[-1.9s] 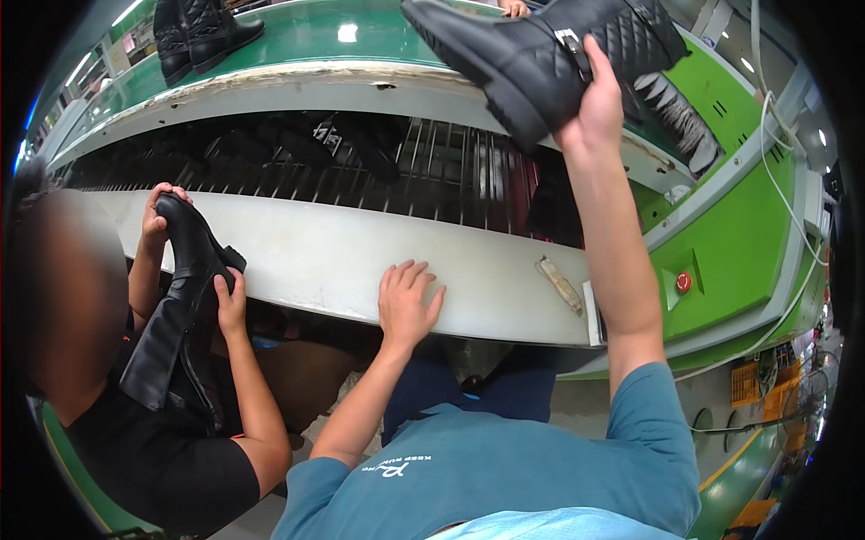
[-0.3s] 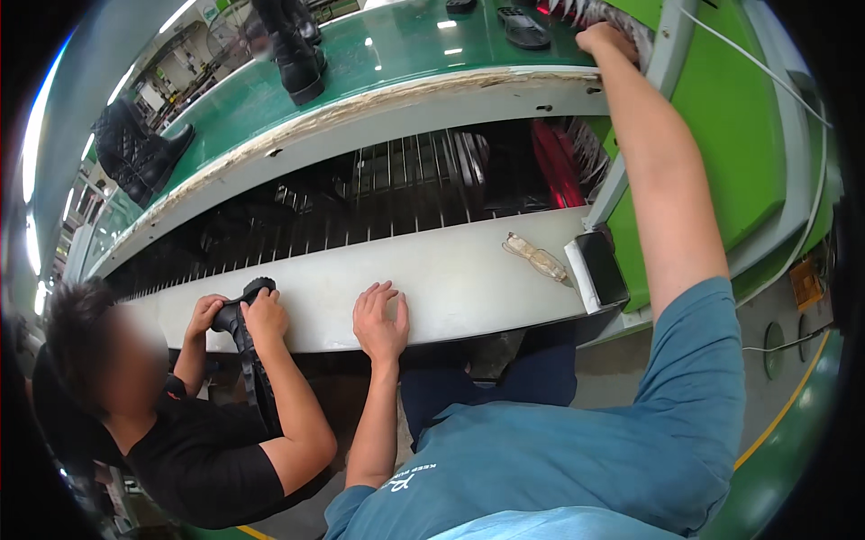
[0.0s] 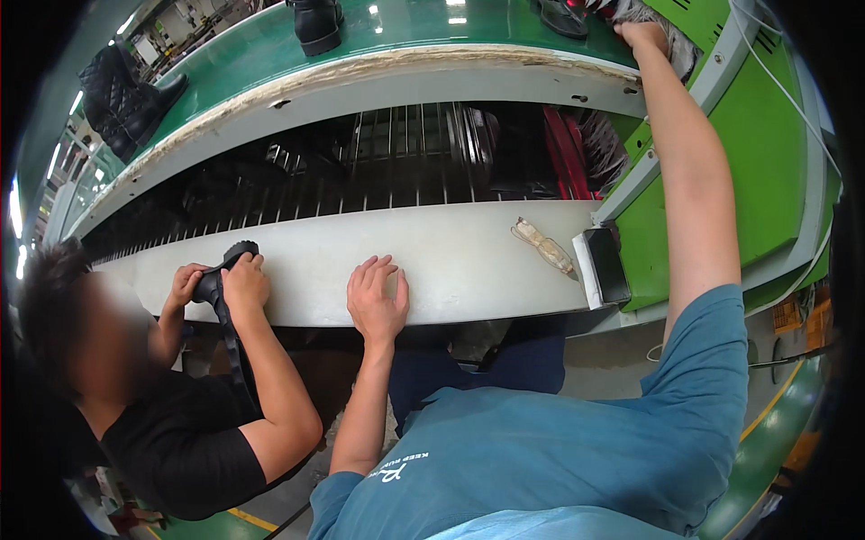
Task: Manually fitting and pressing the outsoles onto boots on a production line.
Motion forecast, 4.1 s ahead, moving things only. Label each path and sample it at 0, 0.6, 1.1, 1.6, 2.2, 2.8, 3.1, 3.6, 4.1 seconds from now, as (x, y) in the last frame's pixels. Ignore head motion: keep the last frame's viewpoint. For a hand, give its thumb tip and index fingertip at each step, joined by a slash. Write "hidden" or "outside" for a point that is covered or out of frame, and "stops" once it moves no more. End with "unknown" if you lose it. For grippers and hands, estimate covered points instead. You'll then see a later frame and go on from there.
black rubber outsole: hidden (535, 12) (436, 244) (446, 252) (449, 249) (438, 245) (426, 245) stops
black quilted tall boot: (519, 153) (519, 153) (519, 153) (519, 153) (539, 139) (530, 162) (524, 182) (501, 233) (498, 210)
left hand: (402, 273)/(397, 269) (377, 258)/(389, 252) (430, 208)/(416, 192) (429, 210)/(416, 200) (429, 208)/(418, 199) (424, 206)/(411, 196) (412, 210)/(395, 199) (542, 338)/(462, 200) (517, 252)/(518, 216)
right hand: (628, 27)/(641, 32) (602, 56)/(598, 44) (485, 167)/(495, 150) (590, 178)/(602, 167) (577, 98)/(577, 107) (564, 121)/(558, 132) (557, 106)/(538, 120) (523, 155)/(500, 187) (552, 188)/(533, 224)

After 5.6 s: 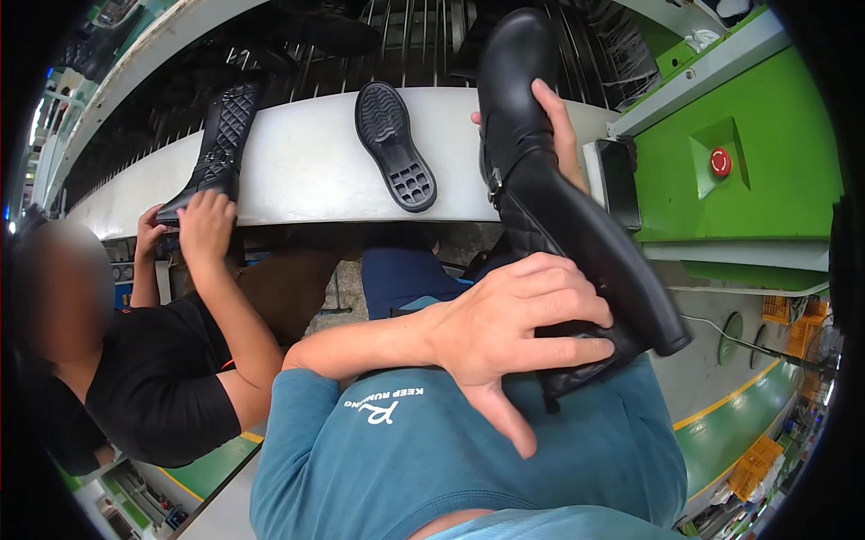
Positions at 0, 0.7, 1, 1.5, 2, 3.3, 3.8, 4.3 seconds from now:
black rubber outsole: (395, 146) (395, 146) (395, 146) (395, 146) (403, 133) (409, 91) (417, 88) (416, 88)
black quilted tall boot: (547, 202) (529, 218) (530, 212) (541, 210) (548, 209) (501, 275) stops
left hand: (543, 448)/(603, 338) (568, 98)/(550, 49) (558, 77)/(530, 44) (429, 59)/(406, 49) (380, 49)/(392, 50) (457, 126)/(445, 71) stops
right hand: (535, 84)/(488, 102) (535, 141)/(504, 117) (531, 127)/(495, 114) (541, 110)/(490, 120) (541, 112)/(486, 126) (507, 194)/(455, 171) stops

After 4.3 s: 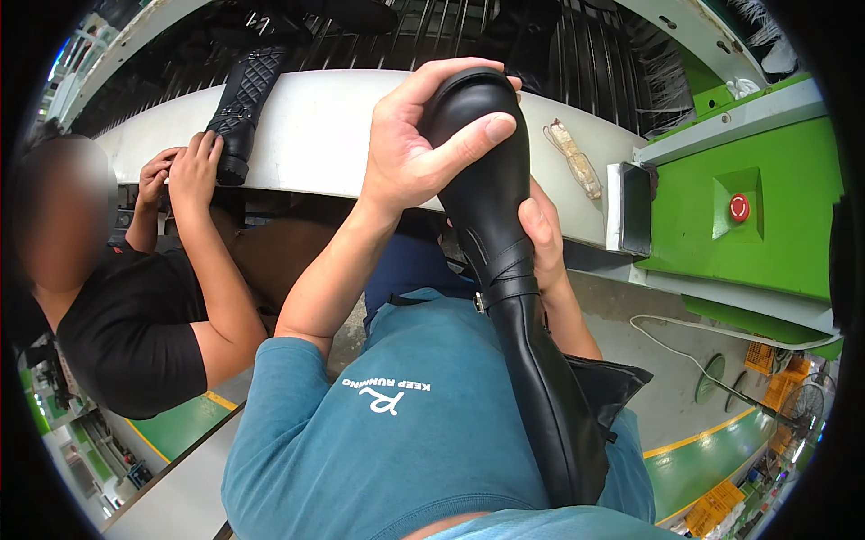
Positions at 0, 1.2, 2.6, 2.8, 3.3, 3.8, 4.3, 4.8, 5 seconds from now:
black rubber outsole: (468, 74) (471, 79) (470, 91) stops
left hand: (503, 121)/(495, 66) (509, 129)/(500, 74) (508, 143)/(500, 93) (514, 148)/(509, 91) (510, 157)/(509, 98) (518, 152)/(509, 80) (518, 150)/(503, 80) stops
right hand: (531, 200)/(480, 170) (531, 203)/(486, 178) (525, 213)/(491, 187) stops

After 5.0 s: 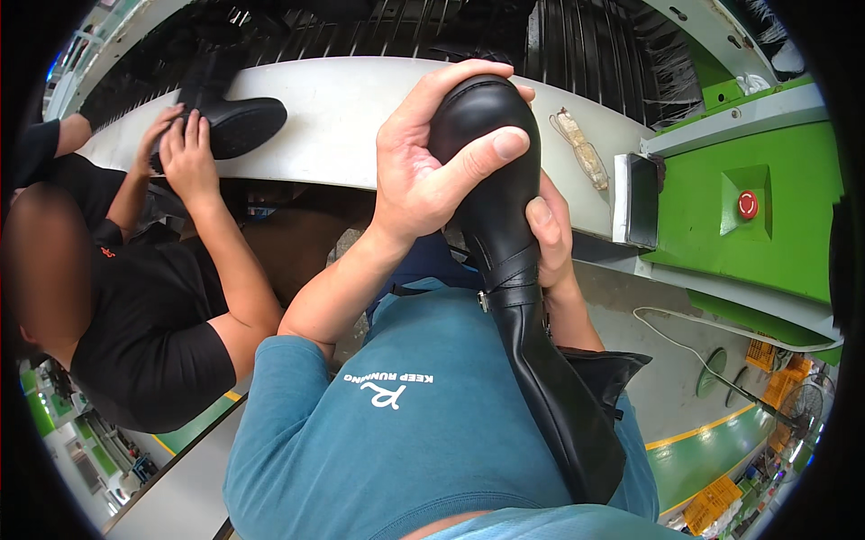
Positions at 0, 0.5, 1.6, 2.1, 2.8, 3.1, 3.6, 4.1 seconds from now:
black rubber outsole: (474, 81) (478, 83) (488, 102) (533, 139) (512, 128) (497, 156) (484, 157) (434, 158)
black quilted tall boot: (514, 281) (517, 282) (548, 283) (594, 271) (543, 263) (524, 244) (513, 250) (496, 245)
left hand: (518, 138)/(501, 66) (521, 140)/(507, 69) (533, 159)/(519, 85) (519, 187)/(526, 139) (488, 174)/(479, 114) (468, 198)/(459, 157) (460, 219)/(447, 162) (423, 216)/(400, 175)
right hand: (529, 201)/(495, 174) (533, 202)/(496, 176) (582, 187)/(495, 170) (589, 168)/(523, 167) (519, 204)/(535, 154) (486, 213)/(508, 165) (483, 223)/(485, 169) (460, 222)/(439, 168)

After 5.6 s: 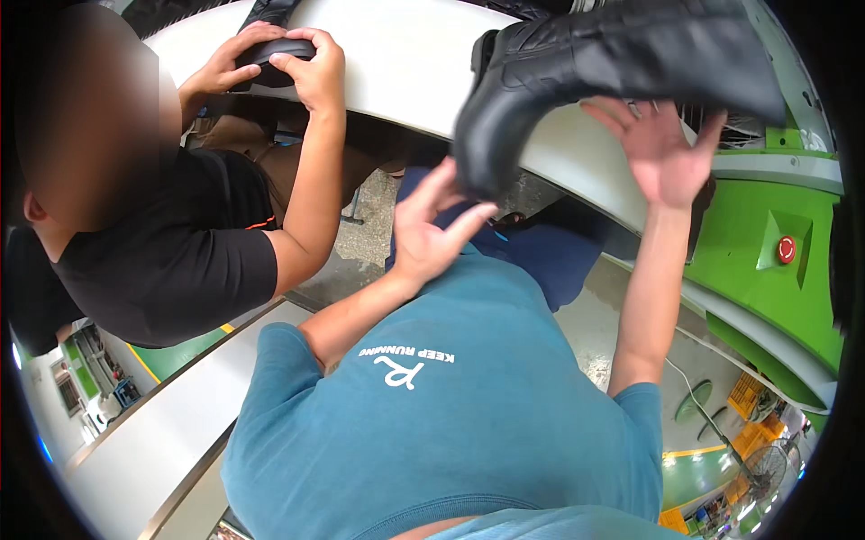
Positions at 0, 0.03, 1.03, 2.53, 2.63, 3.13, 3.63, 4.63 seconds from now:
black rubber outsole: (476, 74) (477, 74) (563, 157) (494, 175) (527, 180) (568, 166) (577, 166) (548, 158)
black quilted tall boot: (581, 67) (582, 54) (569, 89) (509, 99) (508, 92) (551, 96) (554, 99) (533, 84)
left hand: (489, 209)/(467, 159) (496, 218)/(482, 171) (533, 141)/(566, 105) (542, 74)/(540, 62) (543, 74)/(539, 61) (551, 148)/(547, 119) (557, 162)/(567, 146) (531, 155)/(535, 134)
right hand: (723, 119)/(646, 63) (713, 103)/(633, 50) (579, 69)/(560, 88) (491, 178)/(494, 168) (507, 197)/(505, 185) (596, 178)/(628, 145) (599, 172)/(612, 148) (571, 171)/(589, 119)

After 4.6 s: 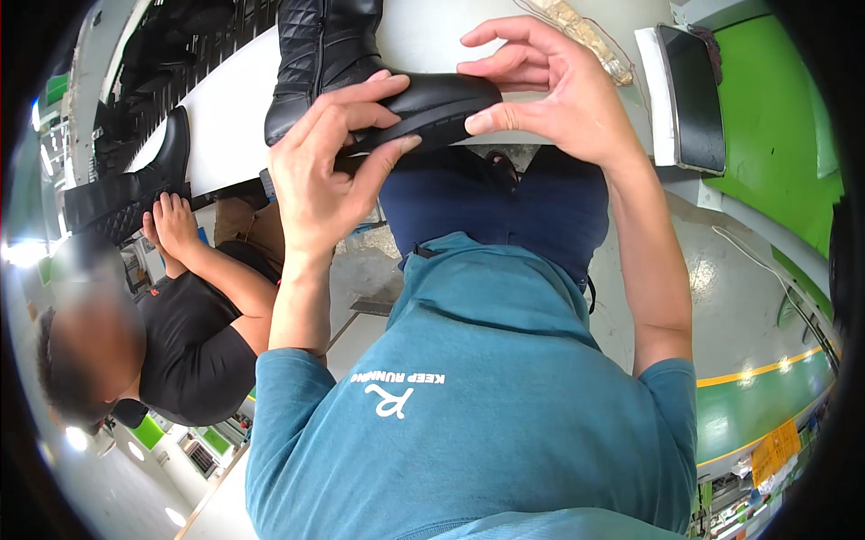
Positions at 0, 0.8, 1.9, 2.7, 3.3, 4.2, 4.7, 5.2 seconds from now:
black rubber outsole: (430, 132) (420, 133) (400, 138) (396, 146) (427, 159) (511, 95) (486, 9) outside
black quilted tall boot: (351, 67) (338, 70) (323, 97) (344, 110) (325, 115) (287, 75) (282, 59) (302, 39)
left hand: (409, 139)/(387, 120) (401, 140)/(367, 127) (390, 138)/(355, 124) (391, 126)/(351, 68) (415, 168)/(393, 158) (311, 180)/(132, 28) (379, 88)/outside (394, 71)/outside
right hand: (477, 127)/(469, 48) (470, 124)/(495, 97) (437, 128)/(404, 99) (416, 123)/(415, 88) (440, 170)/(429, 92) (564, 5)/(491, 26) outside outside

